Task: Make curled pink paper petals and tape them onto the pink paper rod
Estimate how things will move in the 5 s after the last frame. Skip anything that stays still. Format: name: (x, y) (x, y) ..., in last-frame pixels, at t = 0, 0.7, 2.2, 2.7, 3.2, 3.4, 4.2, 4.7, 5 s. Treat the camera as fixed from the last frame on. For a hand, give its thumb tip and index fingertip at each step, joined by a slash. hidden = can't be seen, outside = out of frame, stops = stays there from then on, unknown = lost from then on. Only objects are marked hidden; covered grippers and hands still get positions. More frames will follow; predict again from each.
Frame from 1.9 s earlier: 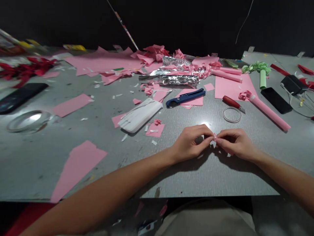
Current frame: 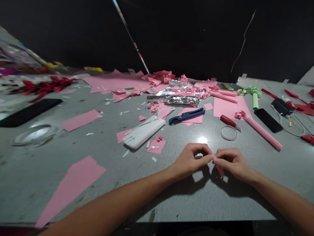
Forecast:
narrow pink paper strip: (219, 167) (214, 159) (212, 150) (213, 146) (212, 150) (215, 153) (213, 155) stops
left hand: (215, 157)/(212, 162) (212, 156)/(212, 164) (210, 158)/(215, 157) (210, 158)/(216, 156) (210, 157)/(216, 156) (211, 157)/(216, 157) (212, 158)/(214, 160) stops
right hand: (212, 159)/(216, 170) (211, 162)/(214, 168) (217, 160)/(211, 161) (217, 157)/(212, 158) (216, 155)/(215, 157) (216, 155)/(215, 158) (215, 156)/(215, 160) stops

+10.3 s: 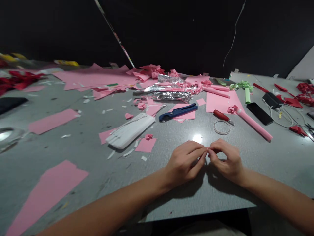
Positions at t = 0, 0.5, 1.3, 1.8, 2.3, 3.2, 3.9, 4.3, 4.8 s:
left hand: (204, 154)/(209, 154) (204, 153)/(208, 153) (204, 153)/(209, 153) (203, 151)/(208, 150) (205, 150)/(207, 153) (202, 148)/(203, 152) (203, 151)/(204, 153) stops
right hand: (210, 150)/(208, 154) (209, 149)/(209, 153) (208, 150)/(207, 154) (207, 152)/(206, 152) (207, 151)/(206, 152) (206, 154)/(206, 158) (206, 154)/(203, 158) stops

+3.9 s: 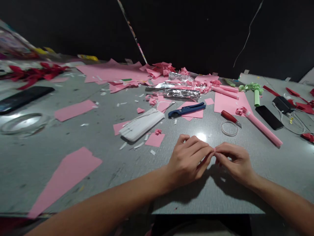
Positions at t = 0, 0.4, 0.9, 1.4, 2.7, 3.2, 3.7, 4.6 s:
narrow pink paper strip: (215, 151) (215, 152) (215, 152) (215, 152) (214, 152) (225, 134) (216, 146) (201, 152)
left hand: (212, 150)/(214, 153) (212, 150)/(213, 154) (212, 151)/(213, 154) (211, 152)/(214, 154) (208, 149)/(208, 155) (198, 137)/(200, 141) (208, 137)/(210, 145) (212, 148)/(210, 154)
right hand: (215, 154)/(211, 158) (215, 154)/(211, 159) (215, 154)/(211, 159) (215, 154)/(211, 159) (213, 154)/(211, 158) (233, 133)/(232, 135) (227, 154)/(220, 154) (228, 133)/(227, 132)

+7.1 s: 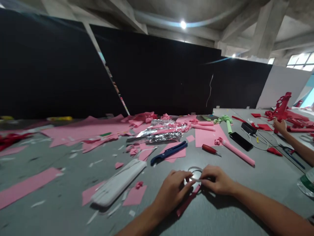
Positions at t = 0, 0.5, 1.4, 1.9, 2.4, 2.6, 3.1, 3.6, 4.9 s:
left hand: (195, 180)/(194, 179) (194, 182)/(193, 180) (197, 185)/(191, 184) (195, 184)/(192, 183) (191, 182)/(195, 182) (198, 190)/(192, 184) (197, 188)/(193, 188) (193, 184)/(194, 187) (194, 188)/(194, 190)
right hand: (200, 182)/(199, 184) (201, 183)/(198, 184) (204, 185)/(197, 186) (205, 185)/(197, 187) (205, 185)/(197, 188) (204, 185)/(196, 188) (205, 188)/(195, 190) (205, 186)/(195, 188) (204, 189)/(198, 191)

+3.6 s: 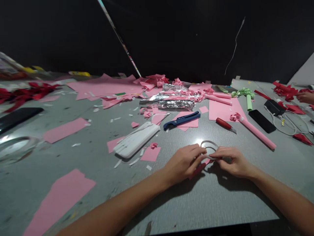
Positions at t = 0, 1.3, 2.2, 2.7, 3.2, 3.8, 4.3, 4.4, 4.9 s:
thin white tape roll: (210, 149) (210, 149) (213, 147) (214, 147) (215, 142) (215, 141) (224, 136) (226, 132) (225, 135)
small piece of white tape: hidden hidden hidden hidden hidden hidden (188, 129) (197, 136) (208, 153)
left hand: (206, 156)/(205, 158) (205, 158)/(205, 159) (207, 158)/(208, 157) (208, 157)/(209, 159) (206, 154)/(208, 150) (207, 153)/(210, 152) (190, 131)/(188, 130) (195, 136)/(193, 134) (207, 153)/(209, 152)
right hand: (217, 159)/(207, 159) (215, 161)/(209, 162) (209, 160)/(206, 161) (209, 158)/(206, 161) (212, 153)/(208, 154) (211, 153)/(208, 154) (219, 146)/(215, 148) (223, 138)/(221, 142) (211, 154)/(209, 156)

